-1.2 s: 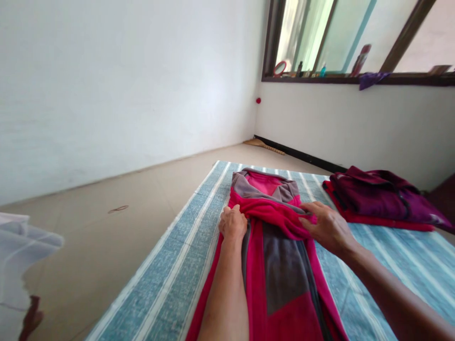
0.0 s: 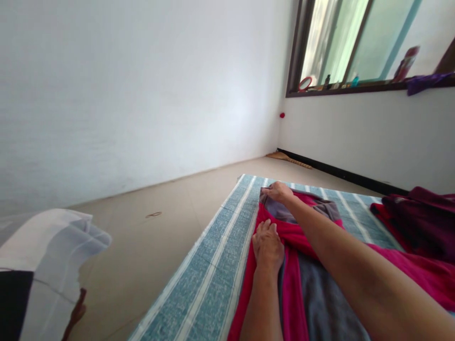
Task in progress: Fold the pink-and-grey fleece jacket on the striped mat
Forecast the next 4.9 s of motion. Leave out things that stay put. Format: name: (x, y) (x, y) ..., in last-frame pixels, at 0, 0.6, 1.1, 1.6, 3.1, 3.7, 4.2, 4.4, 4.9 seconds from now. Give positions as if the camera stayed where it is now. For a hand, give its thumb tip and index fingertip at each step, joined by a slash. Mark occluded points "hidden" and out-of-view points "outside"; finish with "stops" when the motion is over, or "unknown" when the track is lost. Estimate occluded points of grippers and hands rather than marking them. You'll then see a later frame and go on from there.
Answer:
pink-and-grey fleece jacket: (302, 260) (304, 263) (304, 264) (305, 265) (309, 274) (310, 278) stops
left hand: (276, 235)/(274, 224) (278, 238)/(275, 222) (278, 239)/(276, 223) (280, 239)/(276, 223) (273, 225)/(272, 216) (276, 232)/(277, 223) (280, 243)/(283, 240) (279, 239)/(284, 237) (279, 236)/(284, 238)
right hand: (263, 189)/(270, 194) (268, 196)/(271, 194) (259, 202)/(260, 198) (258, 200)/(260, 196) unknown

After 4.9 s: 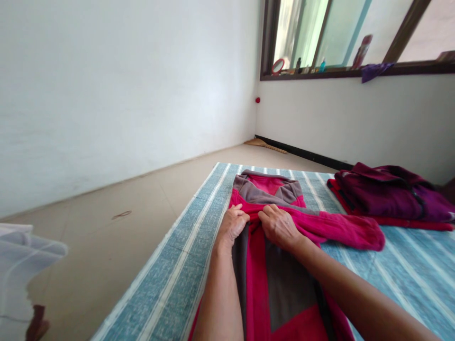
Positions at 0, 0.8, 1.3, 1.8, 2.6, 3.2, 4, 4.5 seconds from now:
pink-and-grey fleece jacket: (274, 252) (274, 253) (274, 254) (274, 254) (271, 247) (270, 243) (274, 239) (274, 239)
left hand: (248, 219)/(253, 220) (244, 219)/(250, 226) (244, 218)/(250, 224) (252, 223)/(253, 220) (250, 228)/(252, 216) (250, 228)/(255, 214) stops
right hand: (262, 219)/(261, 223) (251, 225)/(253, 229) (251, 225)/(251, 227) (259, 227)/(258, 231) (267, 193)/(275, 196) (271, 188)/(277, 191) (370, 236)/(368, 232) (380, 208)/(382, 213)

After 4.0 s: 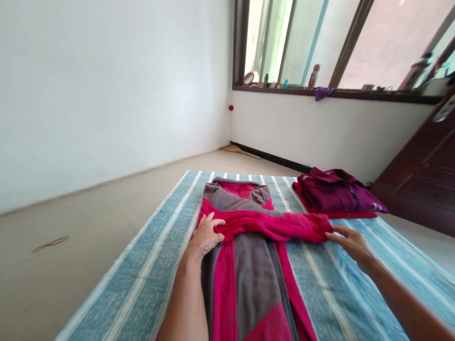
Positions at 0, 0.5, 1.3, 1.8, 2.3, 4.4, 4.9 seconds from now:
left hand: (219, 238)/(225, 223) (220, 237)/(225, 222) (228, 236)/(227, 233) (224, 235)/(226, 235) (234, 230)/(229, 239) (231, 238)/(229, 235) (231, 237)/(229, 235)
right hand: (325, 233)/(323, 229) (330, 207)/(332, 212) (326, 213)/(313, 197) (319, 169)/(318, 166) unknown

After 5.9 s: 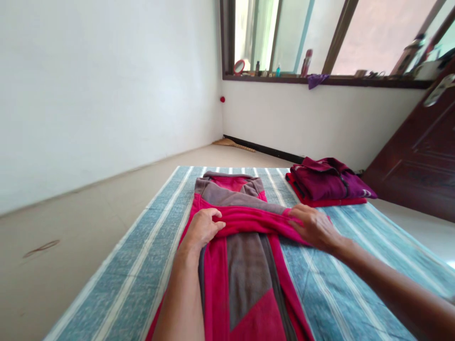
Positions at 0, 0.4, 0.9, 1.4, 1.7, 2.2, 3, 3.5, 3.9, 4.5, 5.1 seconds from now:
pink-and-grey fleece jacket: (238, 244) (242, 249) (236, 258) (242, 274) (244, 274) (244, 243) (245, 231) (240, 230) (244, 228) stops
left hand: (222, 223)/(222, 219) (204, 199)/(207, 198) unknown
right hand: (289, 221)/(288, 224) (195, 321)/(200, 314) (198, 326)/(199, 315) outside/(201, 332) (279, 269)/(276, 270) (314, 237)/(306, 234) (320, 228)/(317, 229) (321, 218)/(315, 213) (327, 208)/(330, 207) (323, 224)/(321, 222) (327, 215)/(322, 208)

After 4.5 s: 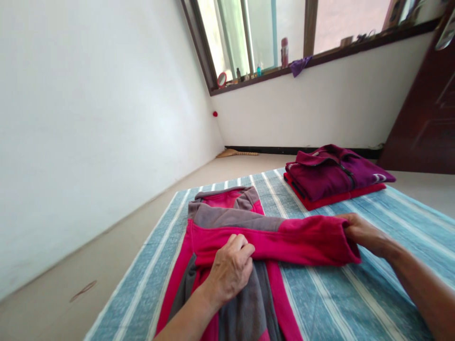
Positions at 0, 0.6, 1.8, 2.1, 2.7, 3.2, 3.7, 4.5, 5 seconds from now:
left hand: (245, 255)/(251, 259) (242, 258)/(249, 259) (272, 258)/(275, 262) (287, 263)/(291, 262) (305, 262)/(306, 264) (306, 272)/(304, 276) (308, 279)/(306, 278) (262, 218)/(266, 221) (262, 214)/(265, 216)
right hand: (329, 232)/(327, 229) (333, 220)/(327, 210) (332, 219)/(330, 213) (336, 223)/(336, 221) (335, 225)/(330, 222) (338, 232)/(329, 230) (359, 232)/(325, 222) (342, 245)/(319, 229) (349, 254)/(331, 242)

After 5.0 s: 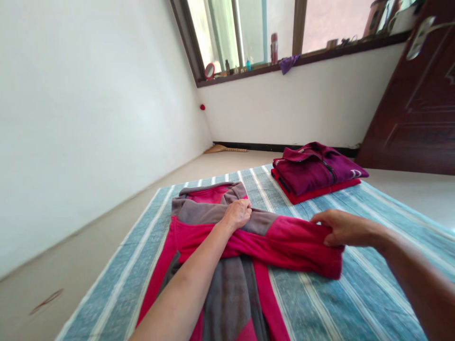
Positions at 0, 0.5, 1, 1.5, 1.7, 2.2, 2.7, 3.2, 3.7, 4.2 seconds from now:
pink-and-grey fleece jacket: (222, 252) (225, 254) (226, 258) (225, 267) (224, 268) (224, 267) (224, 269) (224, 269) (222, 269) (226, 267)
left hand: (249, 210)/(252, 212) (256, 219)/(259, 218) (258, 222)/(260, 217) (224, 256)/(228, 248) (221, 260)/(228, 251) (213, 264)/(219, 266) (215, 262)/(223, 261) (218, 262)/(224, 266) (226, 253)/(223, 258) (230, 256)/(216, 221)
right hand: (328, 245)/(314, 235) (324, 238)/(322, 218) (330, 235)/(330, 221) (310, 267)/(294, 255) (311, 267)/(295, 256) (314, 269)/(295, 255) (309, 268)/(291, 252) (316, 264)/(298, 253) (316, 271)/(297, 259) (318, 275)/(297, 261)

